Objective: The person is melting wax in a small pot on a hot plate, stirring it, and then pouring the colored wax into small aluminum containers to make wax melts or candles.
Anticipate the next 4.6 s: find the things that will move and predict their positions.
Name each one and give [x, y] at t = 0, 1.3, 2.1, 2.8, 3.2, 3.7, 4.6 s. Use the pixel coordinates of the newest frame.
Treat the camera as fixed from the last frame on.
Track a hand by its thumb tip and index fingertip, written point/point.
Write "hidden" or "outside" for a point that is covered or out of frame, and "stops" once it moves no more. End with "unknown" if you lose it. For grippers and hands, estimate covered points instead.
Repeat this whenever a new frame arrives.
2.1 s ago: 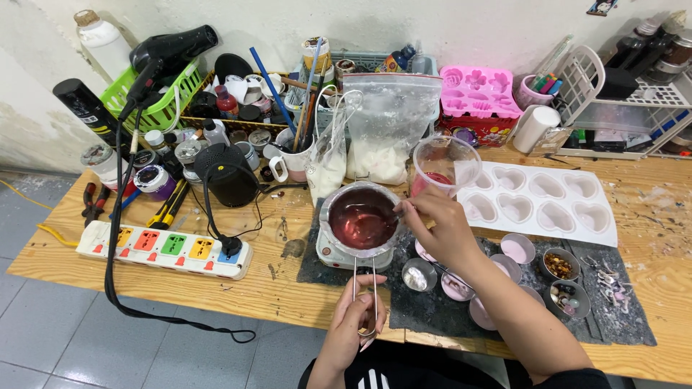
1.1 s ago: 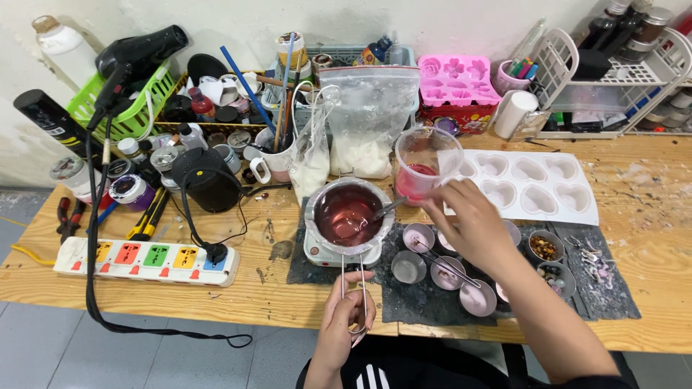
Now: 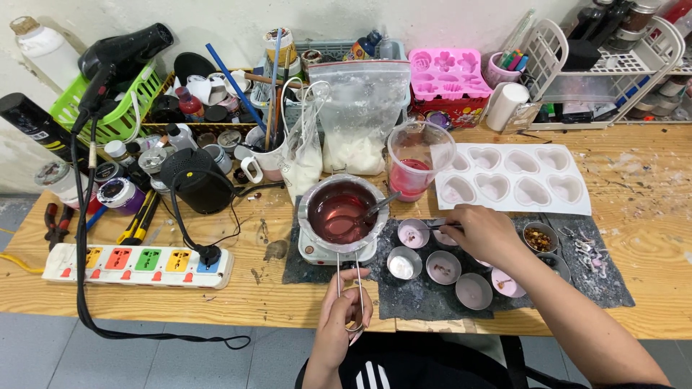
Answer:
dark metal tweezers: [446, 225] [355, 199] [454, 228] [443, 264] [447, 281] stops
small aluminum cup: [413, 233] [341, 217] [324, 221] stops
pink wax disc: [411, 236] [339, 221] [325, 224] stops
right hand: [444, 231]/[451, 227] [361, 200]/[373, 196] [457, 235]/[464, 228] [447, 264]/[457, 247] [395, 216]/[396, 187] [385, 205]/[375, 195] [408, 165]/[399, 177]

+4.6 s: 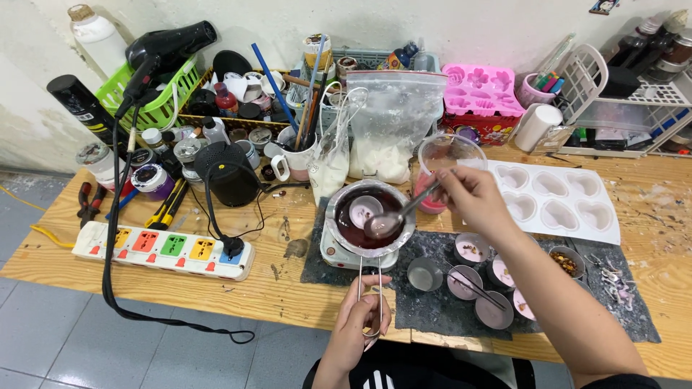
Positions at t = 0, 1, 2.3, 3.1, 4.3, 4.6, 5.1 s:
metal spoon: [409, 206] [387, 222] [376, 225] [389, 222] [391, 229] [383, 230] [389, 220]
small aluminum cup: [365, 212] [371, 228] [361, 230] [366, 229] [369, 227] [372, 226] [367, 230]
pink wax disc: [363, 215] [370, 233] [362, 235] [366, 233] [370, 231] hidden hidden
right hand: [442, 174]/[431, 186] [401, 238]/[395, 227] [388, 253]/[381, 238] [404, 254]/[396, 236] [404, 263]/[400, 249] [398, 271]/[384, 251] [407, 223]/[404, 219]

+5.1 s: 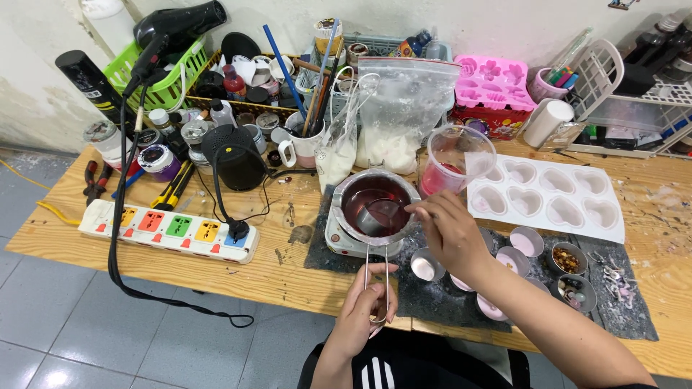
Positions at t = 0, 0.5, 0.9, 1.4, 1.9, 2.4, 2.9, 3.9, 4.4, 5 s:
metal spoon: [398, 210] [400, 206] [393, 213] [404, 209] [422, 182] [425, 196] [431, 206] stops
dark metal tweezers: [482, 284] [482, 284] [482, 284] [482, 284] [482, 284] [482, 284] [474, 270] [399, 199] [427, 214] [442, 221]
small aluminum cup: [376, 218] [376, 219] [377, 218] [374, 222] [365, 214] [365, 214] [365, 214] [370, 217] [391, 216] [398, 213]
pink wax disc: hidden hidden hidden [372, 222] [390, 186] [379, 213] stops
right hand: [416, 212]/[413, 208] [430, 211]/[423, 207] [405, 224]/[401, 216] [428, 193]/[418, 199] [447, 176]/[438, 177] [422, 200]/[421, 186] [468, 284]/[478, 270] [399, 200]/[409, 197] [438, 231]/[446, 230] [447, 234]/[451, 231]

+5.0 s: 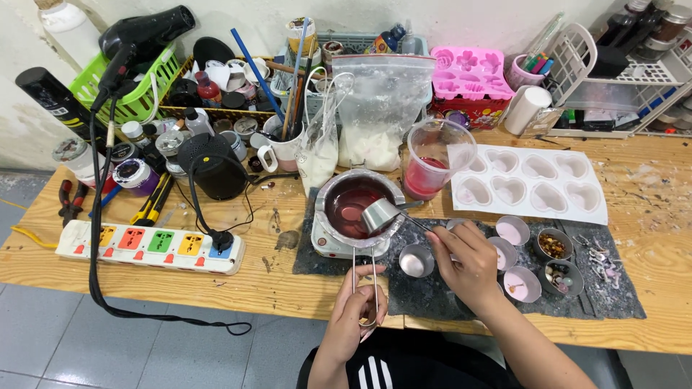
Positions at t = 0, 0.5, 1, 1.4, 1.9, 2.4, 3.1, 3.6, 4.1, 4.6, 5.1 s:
dark metal tweezers: [417, 224] [418, 223] [418, 225] [415, 206] [431, 167] [415, 188] [418, 235] [497, 199] [458, 222] [445, 188] [470, 238]
small aluminum cup: [379, 215] [380, 212] [379, 214] [378, 204] [396, 171] [377, 189] [376, 221] [461, 198] [426, 232] stops
left hand: [365, 285]/[382, 270] [363, 286]/[381, 270] [364, 286]/[381, 271] [363, 287]/[380, 270] [362, 288]/[379, 272] [363, 289]/[381, 273] [362, 289]/[380, 273] [364, 290]/[382, 274] [370, 289]/[384, 272] [382, 291]/[390, 268] [375, 289]/[388, 270]
right hand: [430, 233]/[433, 230] [429, 235]/[431, 230] [428, 235]/[431, 231] [421, 212]/[427, 208] [437, 173]/[448, 176] [433, 195]/[429, 194] [426, 242]/[431, 236] [517, 212]/[521, 209] [462, 228]/[466, 225] [454, 199]/[458, 187] [464, 247]/[466, 234]

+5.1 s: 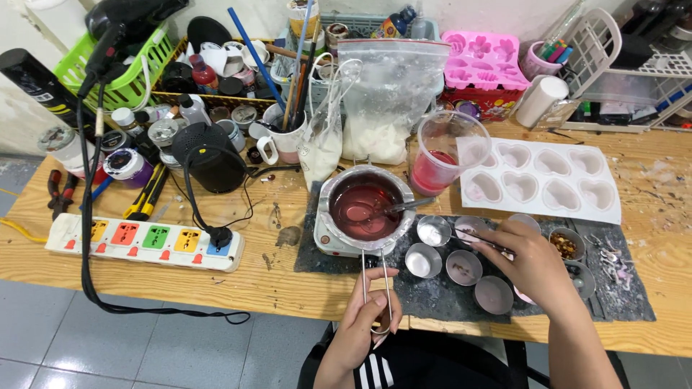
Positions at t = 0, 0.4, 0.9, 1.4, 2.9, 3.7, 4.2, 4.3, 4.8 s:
metal spoon: [398, 207] [398, 207] [398, 207] [398, 207] [381, 195] [392, 188] [374, 209] [380, 203] [389, 201]
dark metal tweezers: [484, 241] [489, 250] [495, 244] [506, 255] [492, 300] stops
right hand: [477, 249]/[479, 235] [480, 257]/[488, 243] [501, 259]/[501, 239] [503, 264]/[505, 247] [403, 203]/[395, 191] [421, 194]/[413, 186] [396, 239]/[383, 222] [402, 232]/[389, 216] [412, 230]/[398, 214]

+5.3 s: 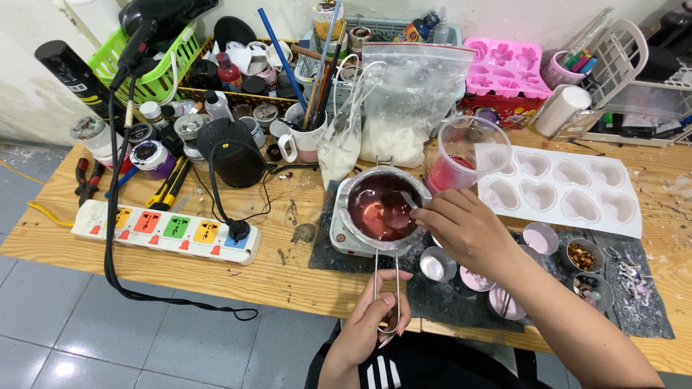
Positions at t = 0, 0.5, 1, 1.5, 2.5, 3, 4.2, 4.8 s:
metal spoon: [408, 202] [415, 202] [408, 203] [409, 193] [416, 218] [414, 228] [415, 239] [420, 243]
left hand: [390, 291]/[409, 276] [390, 291]/[409, 276] [388, 289]/[409, 277] [377, 294]/[398, 280] [375, 296]/[397, 279] [374, 295]/[396, 279] [373, 295]/[396, 279] [381, 294]/[402, 277]
right hand: [427, 229]/[415, 213] [426, 197]/[423, 198] [445, 179]/[433, 185] [426, 208]/[421, 199] [457, 200]/[441, 205] [451, 233]/[443, 230] [451, 275]/[445, 269] [463, 291]/[453, 279]

